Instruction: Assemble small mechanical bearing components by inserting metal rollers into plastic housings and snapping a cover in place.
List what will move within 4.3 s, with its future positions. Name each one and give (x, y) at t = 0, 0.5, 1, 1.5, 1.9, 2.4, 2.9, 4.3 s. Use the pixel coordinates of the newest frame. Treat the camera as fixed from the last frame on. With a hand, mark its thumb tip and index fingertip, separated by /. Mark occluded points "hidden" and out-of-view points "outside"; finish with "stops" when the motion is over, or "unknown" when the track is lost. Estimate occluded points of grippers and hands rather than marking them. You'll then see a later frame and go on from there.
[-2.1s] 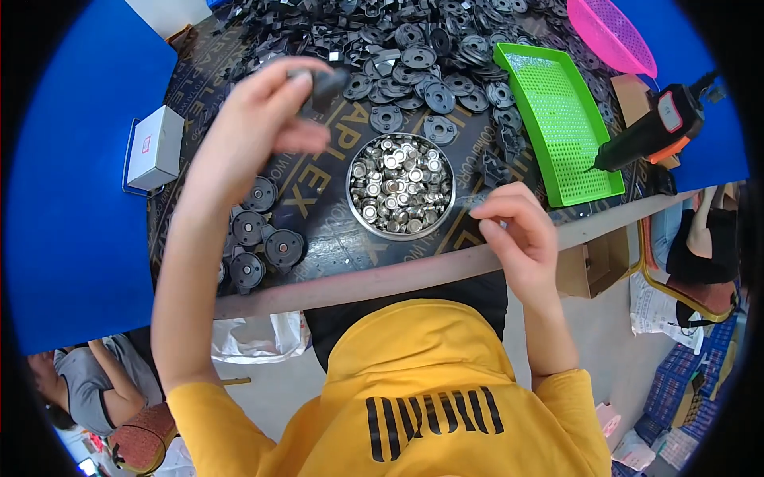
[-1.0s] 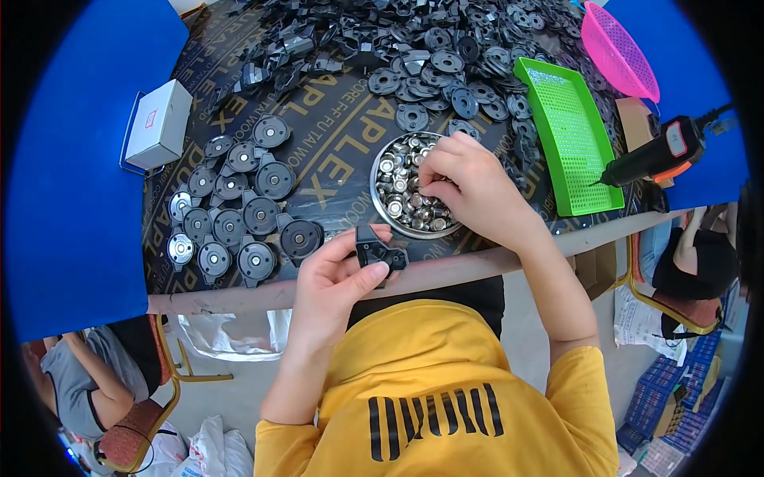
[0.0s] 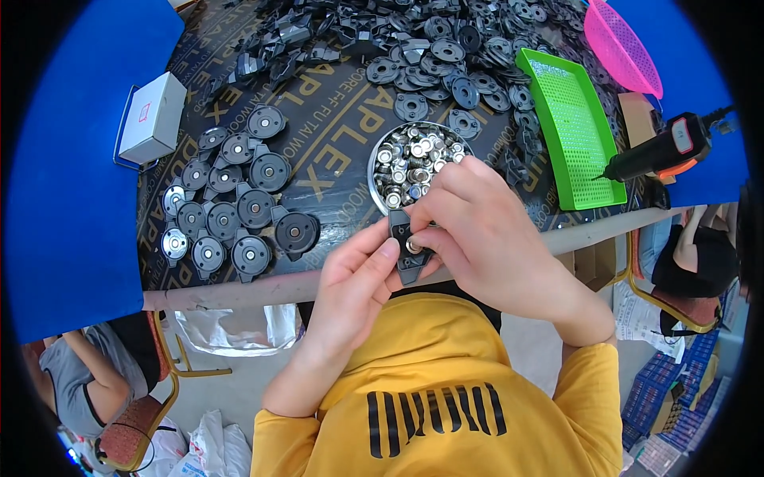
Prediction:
silver metal roller: (413, 244) (408, 247) (402, 246) (437, 252) (435, 254) hidden hidden hidden
round black plastic cover: (466, 93) (465, 90) (462, 223) (436, 253) (434, 255) (422, 255) (321, 129) (288, 140)
left hand: (388, 240)/(412, 211) (380, 242)/(403, 213) (378, 243)/(399, 212) (396, 248)/(412, 211) (405, 262)/(415, 222) (418, 258)/(415, 225) (319, 128)/(318, 103) (410, 315)/(408, 272)
right hand: (429, 234)/(433, 226) (471, 96)/(472, 81) (471, 213)/(466, 193) (447, 232)/(444, 223) (442, 232)/(445, 228) (430, 247)/(433, 233) (484, 207)/(483, 202) (447, 290)/(440, 279)

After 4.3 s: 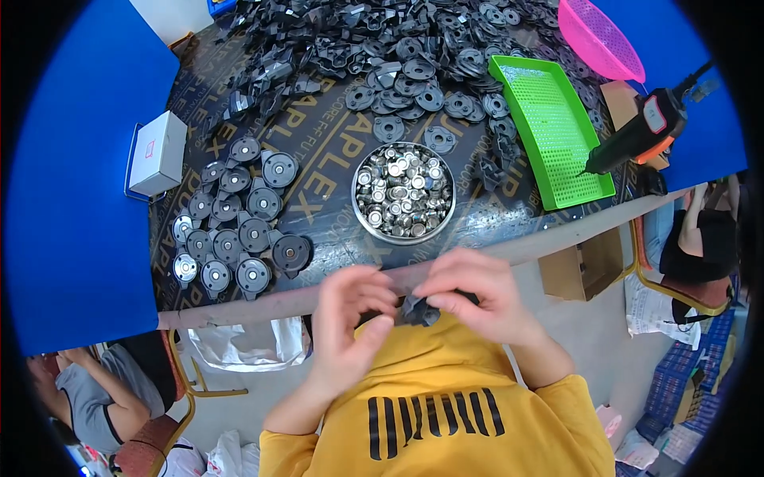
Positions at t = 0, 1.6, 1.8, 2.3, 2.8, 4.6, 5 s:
black plastic housing: (417, 311) (401, 273) (400, 274) (404, 284) (395, 277) (400, 267) (403, 279)
silver metal roller: hidden (409, 266) (408, 270) (412, 283) (396, 276) (402, 266) (409, 277)
round black plastic cover: (430, 98) (430, 98) (430, 98) (430, 98) (430, 98) (475, 214) (438, 288)
left hand: (396, 321)/(393, 280) (381, 280)/(397, 249) (380, 286)/(393, 248) (383, 295)/(400, 255) (368, 285)/(388, 254) (368, 273)/(389, 246) (375, 280)/(396, 252)
right hand: (432, 296)/(423, 285) (428, 279)/(417, 263) (431, 287)/(424, 272) (440, 298)/(432, 285) (450, 219)/(436, 212) (486, 218)/(477, 192) (453, 304)/(439, 300)

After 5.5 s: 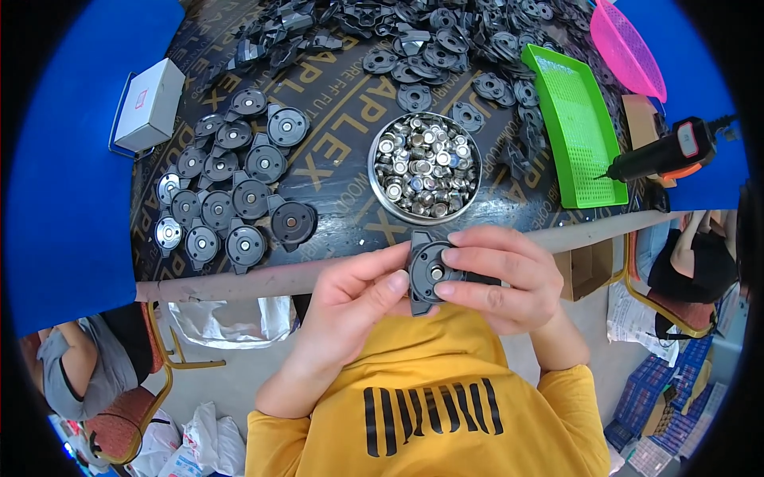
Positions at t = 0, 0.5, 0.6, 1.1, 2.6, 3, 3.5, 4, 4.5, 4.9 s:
black plastic housing: hidden hidden hidden hidden hidden (211, 76) (331, 194) (401, 251) (405, 243) (406, 247)
round black plastic cover: (437, 273) (434, 271) (429, 271) (426, 269) (191, 128) stops
left hand: (395, 274)/(415, 239) (398, 274)/(412, 240) (406, 283)/(411, 238) (410, 278)/(410, 236) (196, 126)/(188, 106) (205, 94)/(219, 64) (347, 184)/(351, 184) (386, 249)/(407, 216) (389, 245)/(407, 207) (395, 250)/(409, 207)
right hand: (459, 294)/(443, 281) (452, 291)/(444, 280) (448, 290)/(440, 280) (438, 288)/(430, 280) (463, 252)/(456, 238) (461, 255)/(453, 243) (456, 183)/(456, 169) (433, 167)/(432, 160) (441, 193)/(450, 185) (437, 238)/(441, 233)

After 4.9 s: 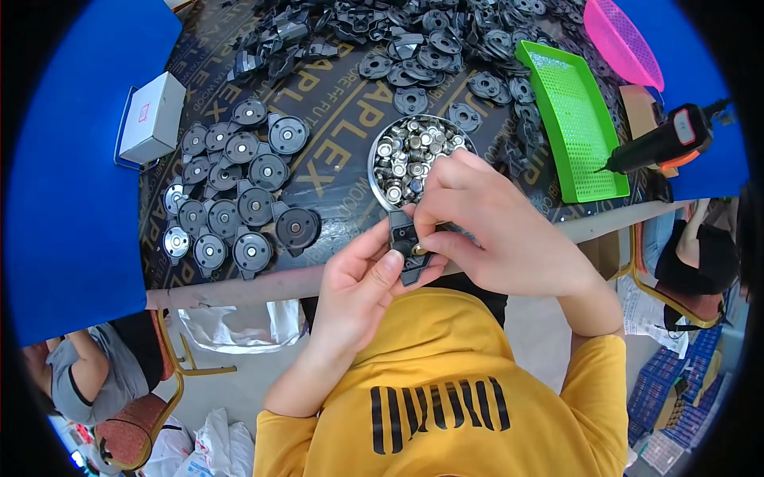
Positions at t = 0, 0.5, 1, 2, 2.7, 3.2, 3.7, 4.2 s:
black plastic housing: (407, 247) (408, 254) (414, 257) (411, 231) (424, 243) (426, 238) (409, 242) hidden
silver metal roller: (419, 248) (416, 253) (422, 257) (413, 229) hidden hidden hidden hidden
round black plastic cover: (483, 85) (483, 85) (483, 85) (470, 129) (444, 246) (447, 243) (428, 259) (225, 100)
left hand: (396, 250)/(409, 208) (392, 256)/(409, 214) (399, 262)/(414, 217) (378, 236)/(407, 200) (399, 252)/(426, 205) (412, 250)/(431, 202) (412, 253)/(417, 223) (222, 99)/(218, 80)
right hand: (436, 237)/(440, 232) (436, 249)/(433, 230) (438, 266)/(434, 242) (481, 139)/(471, 116) (461, 269)/(442, 264) (464, 269)/(445, 258) (469, 284)/(445, 277) (481, 202)/(474, 193)

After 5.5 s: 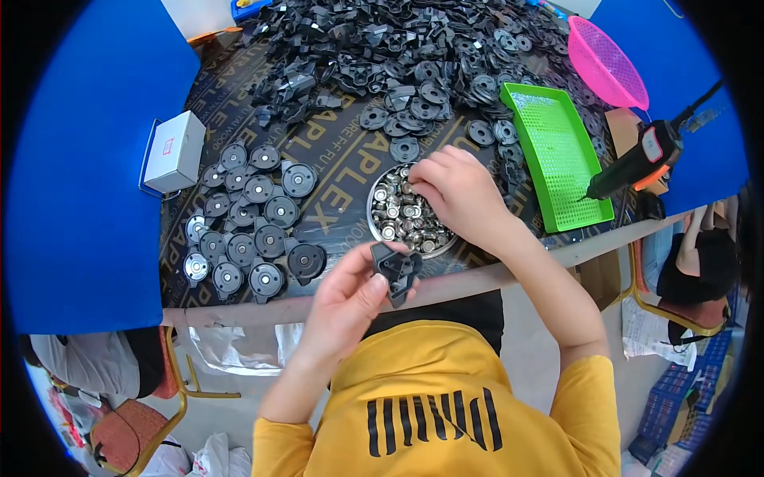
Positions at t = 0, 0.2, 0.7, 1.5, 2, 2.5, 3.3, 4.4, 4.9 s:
black plastic housing: (396, 271) (400, 279) (403, 274) (401, 290) (397, 297) (398, 288) (404, 288) (410, 294) (403, 285)
silver metal roller: hidden hidden hidden hidden (404, 296) (398, 287) (405, 288) (425, 297) (415, 297)
round black plastic cover: (405, 149) (405, 149) (405, 149) (405, 149) (405, 149) (405, 149) (416, 134) (426, 298) (413, 294)
left hand: (381, 276)/(395, 242) (382, 282)/(398, 255) (383, 275)/(403, 250) (377, 292)/(405, 260) (375, 304)/(406, 267) (373, 289)/(398, 264) (379, 287)/(403, 262) (389, 301)/(410, 264) (402, 307)/(404, 264)
right hand: (420, 186)/(422, 181) (419, 184)/(421, 179) (417, 185)/(420, 181) (427, 297)/(419, 283) (431, 312)/(418, 295) (415, 142)/(414, 137) (415, 143)/(412, 119) (438, 316)/(429, 309) (435, 315)/(423, 304)

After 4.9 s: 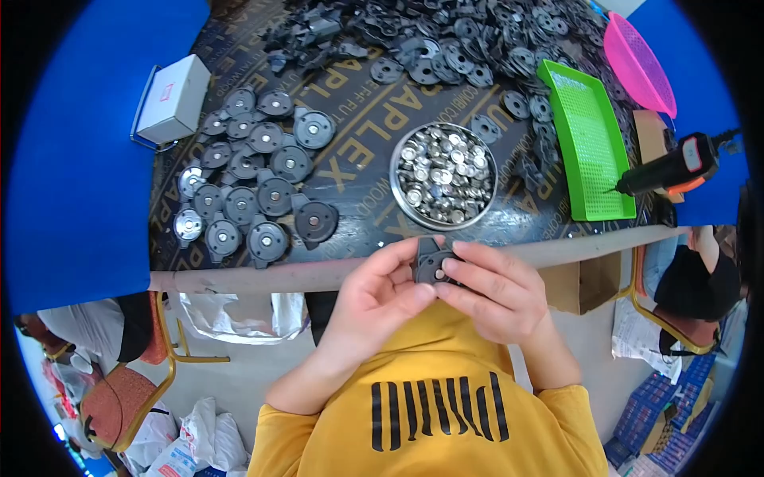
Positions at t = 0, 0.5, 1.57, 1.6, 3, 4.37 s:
black plastic housing: hidden hidden (326, 32) (327, 28) (429, 255) (425, 261)
round black plastic cover: (439, 271) (239, 59) hidden hidden (239, 85) (239, 85)
left hand: (425, 284)/(429, 235) (237, 65)/(235, 42) (310, 38)/(308, 24) (310, 31)/(309, 19) (414, 259)/(430, 222) (404, 265)/(423, 230)
right hand: (458, 295)/(449, 282) (492, 268)/(489, 258) (480, 260)/(474, 248) (483, 256)/(477, 243) (457, 263)/(453, 244) (520, 119)/(522, 121)

